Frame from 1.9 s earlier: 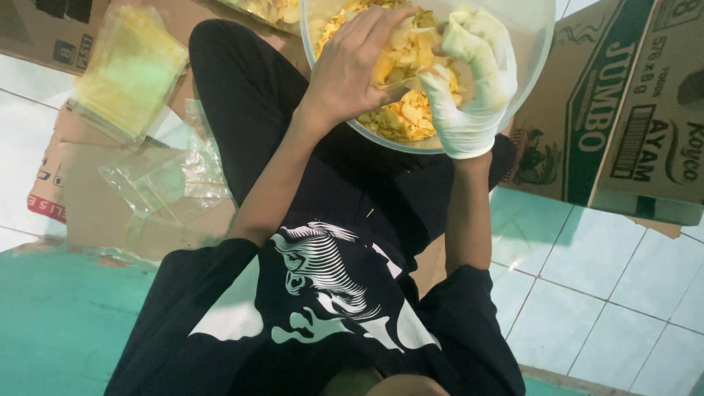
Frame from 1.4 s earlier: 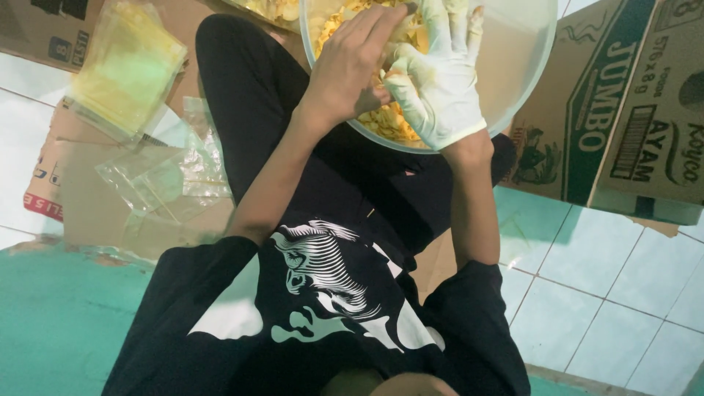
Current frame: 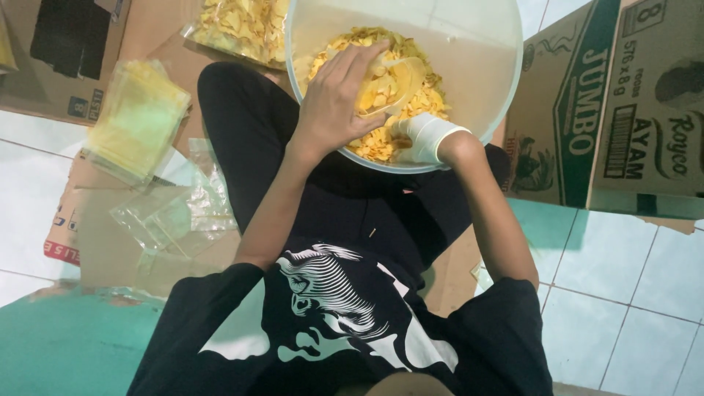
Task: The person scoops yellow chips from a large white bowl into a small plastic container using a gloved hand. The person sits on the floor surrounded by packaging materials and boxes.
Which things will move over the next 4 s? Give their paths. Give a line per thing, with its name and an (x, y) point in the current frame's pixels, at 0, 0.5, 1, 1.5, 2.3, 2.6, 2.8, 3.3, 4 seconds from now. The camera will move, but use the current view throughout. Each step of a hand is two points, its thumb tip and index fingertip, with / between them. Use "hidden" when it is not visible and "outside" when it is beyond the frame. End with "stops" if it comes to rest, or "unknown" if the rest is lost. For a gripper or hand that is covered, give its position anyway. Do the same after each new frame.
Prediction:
right hand: (398, 159)/(392, 140) (397, 149)/(395, 143) (393, 154)/(396, 141) (397, 128)/(391, 121) (400, 117)/(399, 121) (417, 128)/(396, 134) (413, 119)/(395, 128) (399, 117)/(394, 111) (417, 84)/(419, 65)

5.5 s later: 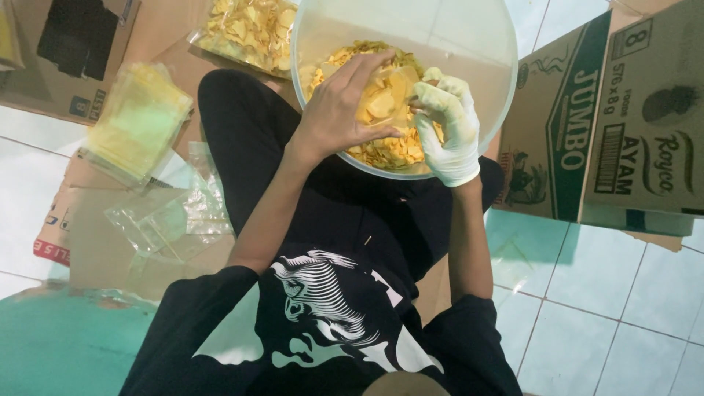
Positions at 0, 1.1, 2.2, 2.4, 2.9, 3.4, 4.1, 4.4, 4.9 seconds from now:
left hand: (407, 134)/(393, 54) (399, 119)/(390, 72) (403, 118)/(386, 66) stops
right hand: (423, 109)/(418, 92) (382, 161)/(398, 162) (402, 121)/(404, 110) (407, 116)/(412, 89) (414, 114)/(418, 90) (421, 110)/(424, 85) (437, 92)/(444, 84) (427, 93)/(427, 68) (395, 144)/(400, 125)

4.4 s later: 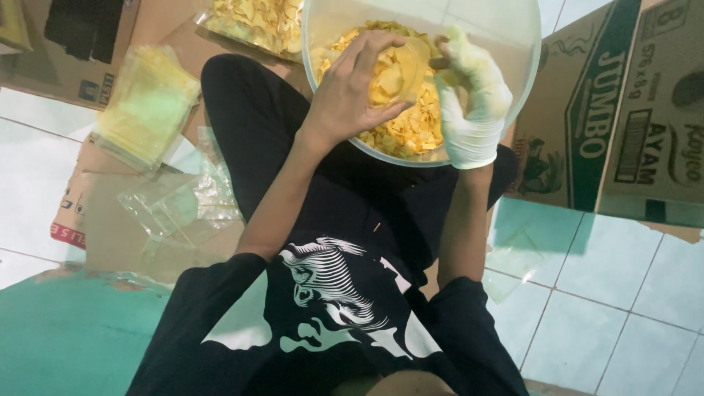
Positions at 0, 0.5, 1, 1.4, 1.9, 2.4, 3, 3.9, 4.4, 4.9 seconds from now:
right hand: (443, 74)/(444, 47) (406, 129)/(410, 109) (401, 147)/(400, 131) (402, 146)/(399, 134) (402, 150)/(405, 148) (400, 151)/(395, 133) (400, 151)/(393, 133) (408, 120)/(409, 108) (411, 115)/(415, 111) (411, 111)/(415, 108)

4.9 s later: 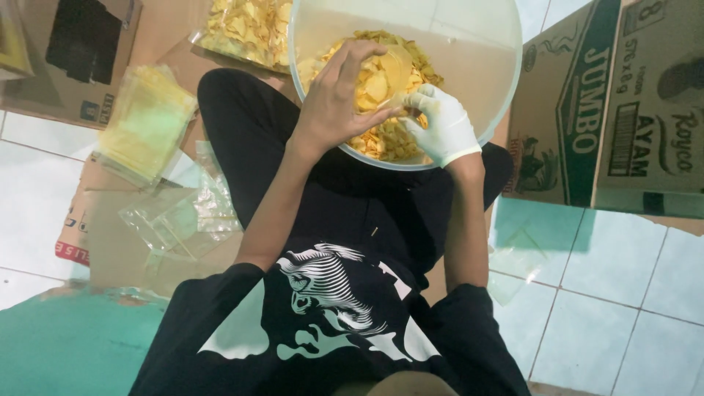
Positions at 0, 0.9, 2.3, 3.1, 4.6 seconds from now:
right hand: (401, 118)/(405, 114) (408, 109)/(404, 95) (410, 104)/(413, 79) (406, 112)/(405, 86) (380, 153)/(388, 149)

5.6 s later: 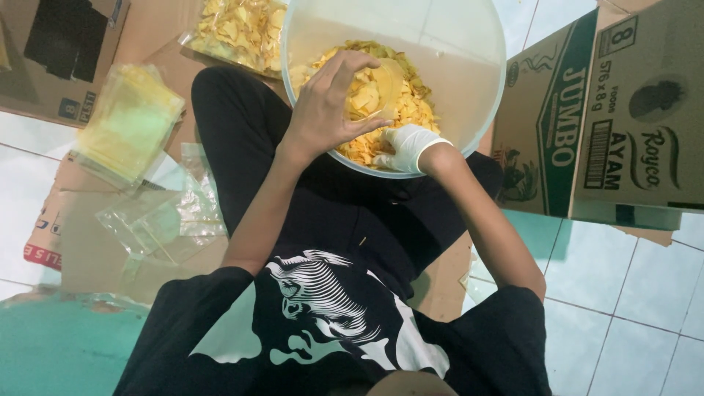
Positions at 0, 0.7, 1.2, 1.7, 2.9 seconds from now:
right hand: (377, 161)/(385, 147) (379, 154)/(369, 145) (382, 137)/(378, 143) (380, 140)/(387, 146) (371, 162)/(366, 154)

